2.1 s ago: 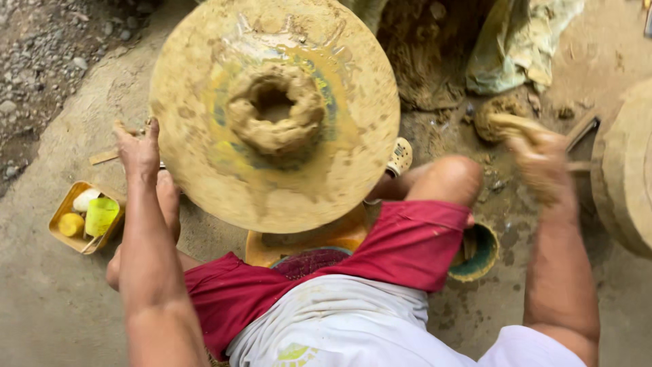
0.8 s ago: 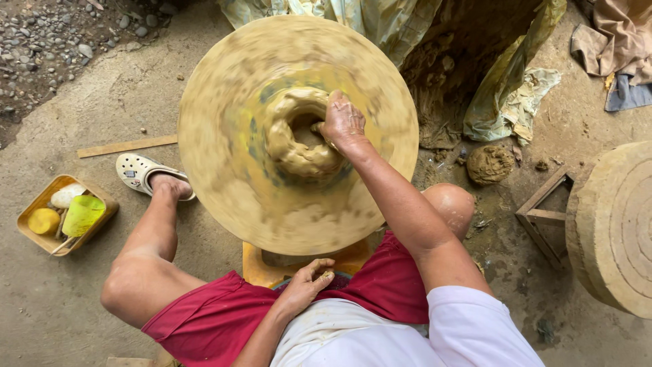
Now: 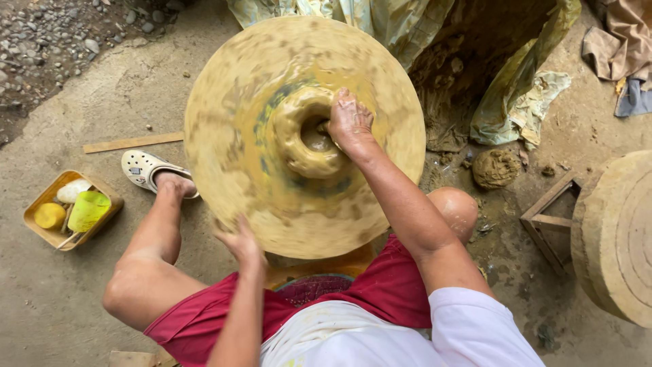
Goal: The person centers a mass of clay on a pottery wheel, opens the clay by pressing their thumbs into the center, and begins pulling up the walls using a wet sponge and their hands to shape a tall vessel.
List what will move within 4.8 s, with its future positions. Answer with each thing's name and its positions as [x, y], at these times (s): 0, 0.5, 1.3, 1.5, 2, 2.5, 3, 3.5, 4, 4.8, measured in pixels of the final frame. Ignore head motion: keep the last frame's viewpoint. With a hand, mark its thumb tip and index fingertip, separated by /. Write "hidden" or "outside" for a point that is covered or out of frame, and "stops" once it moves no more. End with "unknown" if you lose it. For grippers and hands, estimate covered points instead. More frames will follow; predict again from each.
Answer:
left hand: [241, 209]/[210, 213] [225, 194]/[199, 200] [262, 229]/[230, 236] [192, 165]/[161, 170] [190, 152]/[164, 151] [265, 243]/[245, 239] [245, 220]/[226, 218] [264, 246]/[235, 234] [258, 248]/[231, 237] [255, 249]/[231, 238]

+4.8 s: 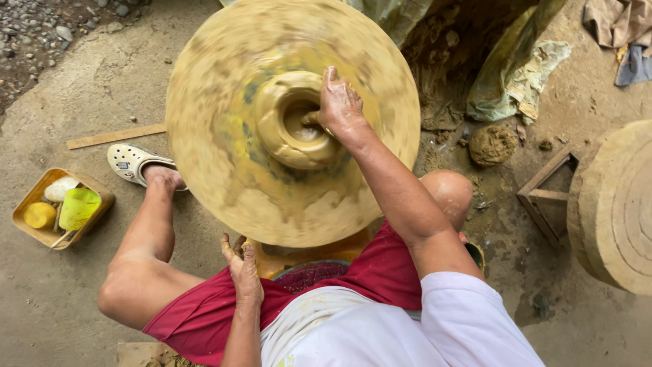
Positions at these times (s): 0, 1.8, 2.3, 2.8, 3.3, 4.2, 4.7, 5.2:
round pottery wheel: [293, 121] [330, 126] [322, 117] [346, 135] [367, 149] [362, 145] [420, 146] [400, 150]
red cloth strip: [461, 237] [461, 237] [461, 237] [461, 237] [461, 237] [482, 250] hidden hidden
left hand: [249, 246]/[225, 235] [209, 255]/[202, 241] [196, 252]/[186, 239] [197, 253]/[187, 237] [223, 249]/[218, 235] [212, 242]/[207, 226] [237, 250]/[228, 226] [219, 258]/[215, 241]

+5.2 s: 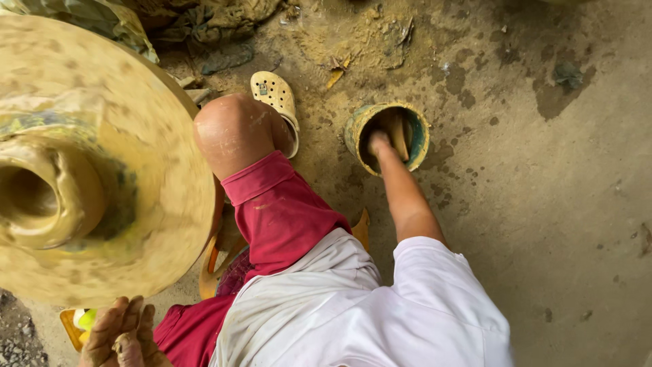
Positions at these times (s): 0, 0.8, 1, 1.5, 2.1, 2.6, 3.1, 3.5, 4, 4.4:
round pottery wheel: [56, 163] [30, 233] [43, 250] [64, 216] [53, 233] [54, 218] [94, 189] [100, 177] [87, 182] [95, 178]
clay vessel: [41, 192] [41, 192] [41, 192] [41, 192] [41, 192] [41, 192] [41, 192] [41, 192] [41, 192] [120, 154]
red cloth strip: hidden [410, 143] [421, 143] [469, 171] [476, 168] [487, 98] outside outside [77, 130] [143, 143]
left hand: [120, 333]/[117, 319] [205, 294]/[186, 261] [290, 236]/[287, 204] [466, 159]/[466, 153] [485, 170]/[480, 156] [503, 84]/[514, 68] [95, 200]/[45, 210] [159, 251]/[143, 264] [125, 254]/[115, 271] [109, 236]/[108, 232]
right hand: [376, 135]/[377, 133] [410, 123]/[409, 126] [411, 140]/[418, 135] [434, 168]/[454, 171] [398, 156]/[396, 148] [414, 134]/[413, 120] outside outside [12, 67]/[1, 42] [134, 133]/[120, 99]

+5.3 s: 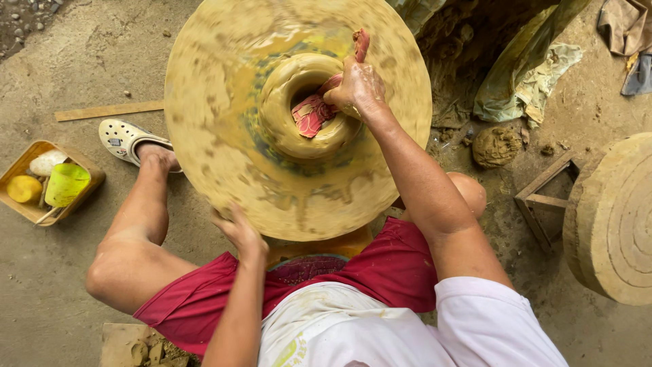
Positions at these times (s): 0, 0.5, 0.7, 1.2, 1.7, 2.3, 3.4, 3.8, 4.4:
left hand: [233, 199]/[212, 199] [245, 205]/[223, 203] [199, 173]/[181, 170] [196, 172]/[172, 173] [176, 132]/[144, 135] [195, 150]/[163, 153] [238, 197]/[224, 197] [189, 153]/[181, 149] [335, 252]/[337, 247]
right hand: [328, 99]/[346, 77] [329, 99]/[347, 78] [330, 100]/[348, 80] [330, 99]/[350, 78] [330, 98]/[350, 78] [334, 94]/[352, 76] stops

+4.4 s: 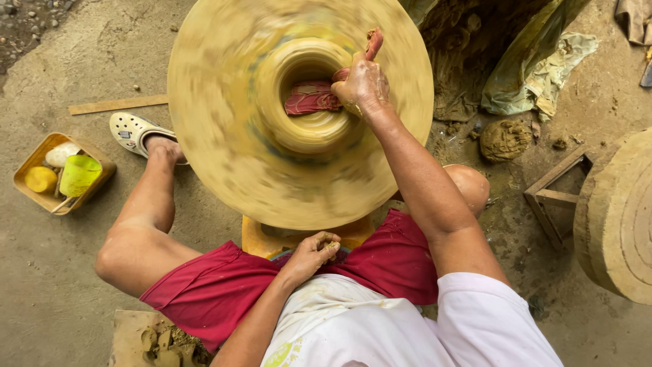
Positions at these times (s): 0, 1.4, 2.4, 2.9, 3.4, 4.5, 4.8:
left hand: [337, 247]/[339, 242] [193, 127]/[164, 122] [185, 135]/[153, 129] [319, 245]/[323, 238] [325, 248]/[328, 235] [309, 230]/[311, 232] [334, 245]/[337, 235]
right hand: [339, 86]/[355, 67] [340, 83]/[354, 66] [344, 82]/[356, 67] [340, 83]/[354, 65] [341, 78]/[352, 66] [346, 77]/[356, 66] [346, 70]/[358, 59]

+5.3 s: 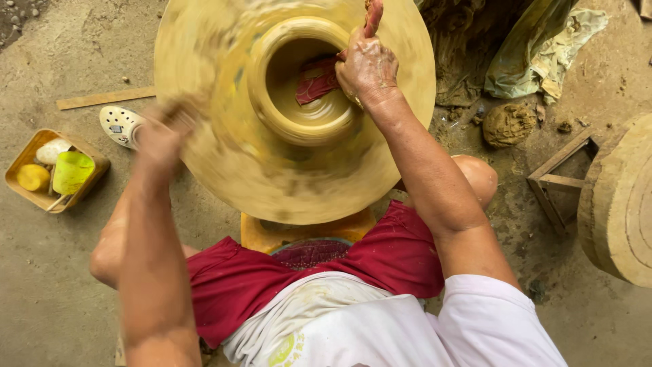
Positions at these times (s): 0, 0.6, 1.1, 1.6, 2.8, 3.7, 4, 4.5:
clay vessel: [307, 81] [308, 80] [307, 79] [307, 81] [305, 68] [309, 73] stops
red cloth strip: [322, 81] [323, 75] [322, 73] [326, 71] [327, 59] stops
left hand: [198, 118]/[196, 108] [340, 238]/[341, 228] [276, 175]/[280, 165] [327, 227]/[328, 226] [287, 201]/[278, 203] [336, 235]/[334, 224] [335, 237]/[333, 224] [186, 110]/[176, 97]

